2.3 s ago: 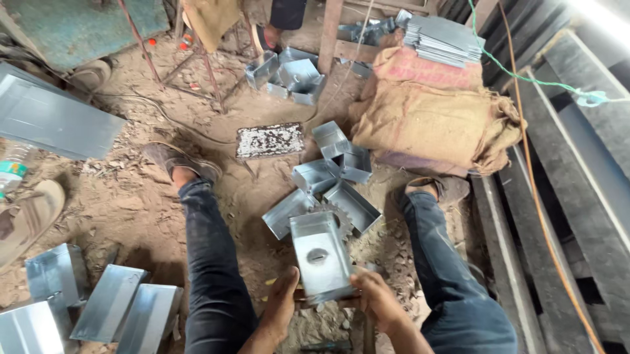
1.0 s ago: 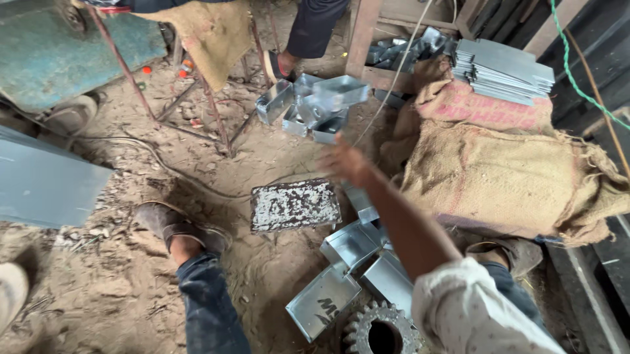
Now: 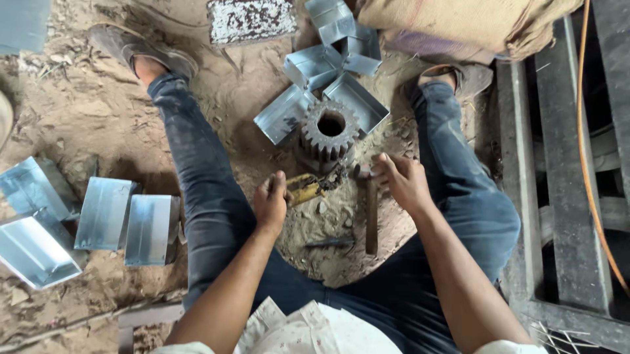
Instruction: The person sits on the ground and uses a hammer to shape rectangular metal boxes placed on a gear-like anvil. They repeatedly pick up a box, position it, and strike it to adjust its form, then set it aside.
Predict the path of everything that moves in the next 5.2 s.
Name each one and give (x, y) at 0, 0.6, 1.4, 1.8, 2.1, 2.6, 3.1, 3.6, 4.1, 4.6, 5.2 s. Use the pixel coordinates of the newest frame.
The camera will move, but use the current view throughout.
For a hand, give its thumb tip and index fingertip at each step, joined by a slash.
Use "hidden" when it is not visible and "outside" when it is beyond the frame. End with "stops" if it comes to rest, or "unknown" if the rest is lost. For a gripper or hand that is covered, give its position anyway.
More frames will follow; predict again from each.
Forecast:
left hand: (281, 173)/(284, 192) (283, 180)/(280, 172) (283, 171)/(291, 187) (284, 172)/(292, 187) (284, 171)/(290, 187) (283, 175)/(289, 189) (286, 176)/(293, 188) (282, 174)/(292, 183) (295, 186)/(291, 177) (296, 184)/(295, 178) (294, 187)/(294, 184)
right hand: (383, 157)/(375, 160) (366, 163)/(363, 167) (361, 174)/(359, 172) (358, 174)/(356, 170) (353, 182)/(351, 173) (354, 182)/(352, 172) (355, 183)/(352, 178) (354, 184)/(351, 177) (356, 184)/(355, 175) (356, 182)/(355, 174) (347, 183)/(345, 173)

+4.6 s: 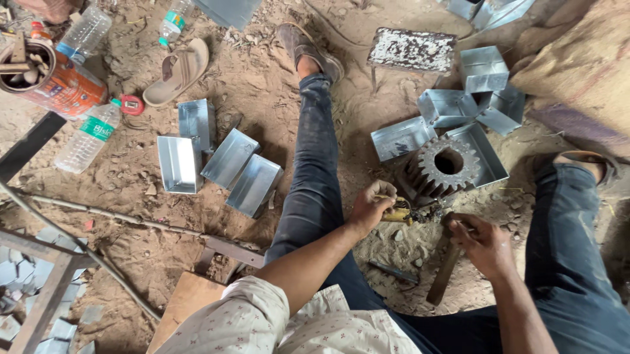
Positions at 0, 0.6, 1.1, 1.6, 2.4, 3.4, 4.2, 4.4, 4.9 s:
rectangular sheet-metal box with black marking: (402, 139) (402, 139) (402, 139) (402, 139) (402, 139) (400, 142) (412, 149) (442, 185) (453, 187)
left hand: (392, 200)/(393, 195) (388, 202)/(389, 200) (381, 198)/(380, 198) (384, 194)/(389, 207) (385, 190)/(392, 206) (384, 172)/(389, 165) (380, 156)/(386, 154) (411, 200)/(420, 199) (390, 222)/(391, 217)
right hand: (453, 224)/(453, 217) (444, 221)/(443, 211) (438, 217)/(440, 208) (472, 194)/(469, 193) (510, 143)/(512, 134) (496, 197)/(500, 187) (478, 199)/(492, 181) (440, 208)/(488, 178) (437, 221)/(482, 179)

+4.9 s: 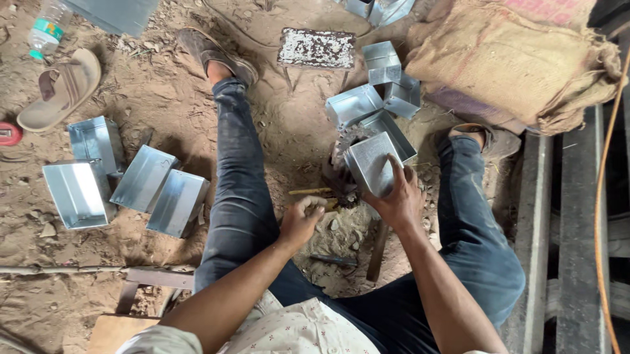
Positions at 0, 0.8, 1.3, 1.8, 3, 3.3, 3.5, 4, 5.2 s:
rectangular sheet-metal box with black marking: (374, 165) (366, 133) (369, 143) stops
right hand: (365, 199)/(395, 154) (356, 166)/(381, 122) (407, 165)/(426, 142) (409, 172)/(419, 161) (397, 177)/(405, 168) (400, 173)/(407, 168) (396, 175)/(404, 169) (355, 257)/(329, 230) (363, 199)/(363, 189)

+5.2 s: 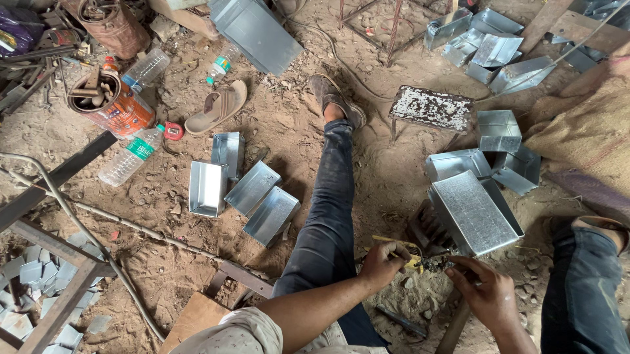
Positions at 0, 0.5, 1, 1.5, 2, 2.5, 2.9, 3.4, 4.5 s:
right hand: (451, 271)/(453, 261) (446, 275)/(450, 261) (444, 274)/(448, 260) (444, 274)/(448, 261) (445, 276)/(450, 261) (447, 276)/(451, 261) (450, 276)/(455, 262) (451, 273)/(454, 260) (479, 251)/(537, 234)

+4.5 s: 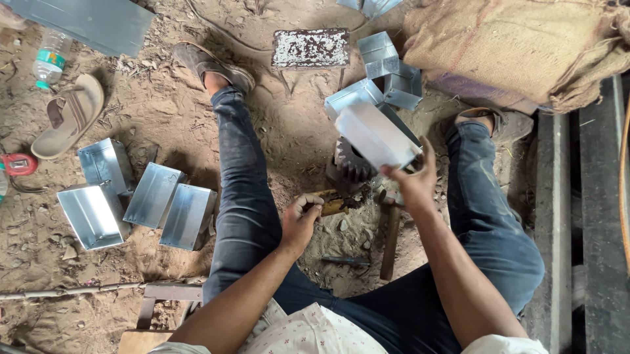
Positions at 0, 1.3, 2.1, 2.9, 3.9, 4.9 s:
rectangular sheet-metal box with black marking: (376, 138) (374, 140) (380, 141) (376, 143) (356, 136) (355, 137)
wooden-handled hammer: (392, 234) (392, 234) (400, 230) (407, 222) (426, 178) (421, 161)
left hand: (318, 207)/(322, 203) (321, 207)/(325, 205) (319, 184)/(310, 170) (386, 133)/(388, 132) (368, 128)/(372, 126) (366, 133)/(371, 128)
right hand: (384, 171)/(425, 139) (401, 157)/(408, 155) (401, 206)/(408, 212) (400, 227)/(405, 228) (429, 182)/(419, 197) (419, 173)/(408, 186)

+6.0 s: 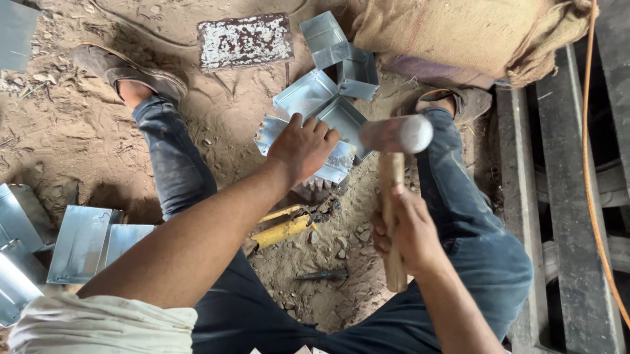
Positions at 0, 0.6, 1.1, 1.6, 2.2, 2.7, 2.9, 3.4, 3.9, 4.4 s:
rectangular sheet-metal box with black marking: (307, 149) (313, 147) (356, 132) (359, 137) (353, 139) (354, 145) (360, 138) (362, 139) stops
wooden-handled hammer: (393, 182) (388, 210) (413, 209) (425, 224) (382, 178) (362, 183) (364, 169) (372, 155) (353, 169) (345, 163)
left hand: (322, 140)/(325, 135) (323, 139)/(324, 136) (326, 122)/(336, 103) (335, 157)/(315, 133) (338, 159)/(322, 134) (346, 157)/(321, 131) (348, 162)/(321, 132) (346, 160)/(324, 132) (356, 156)/(324, 134) (341, 161)/(323, 133)
right hand: (399, 183)/(380, 202) (388, 213)/(376, 228) (402, 213)/(399, 222) (432, 239)/(408, 238) (387, 188)/(379, 214) (358, 182)/(356, 209) (369, 176)/(362, 201) (374, 162)/(358, 181) (342, 169)/(343, 192) (339, 171)/(341, 189)

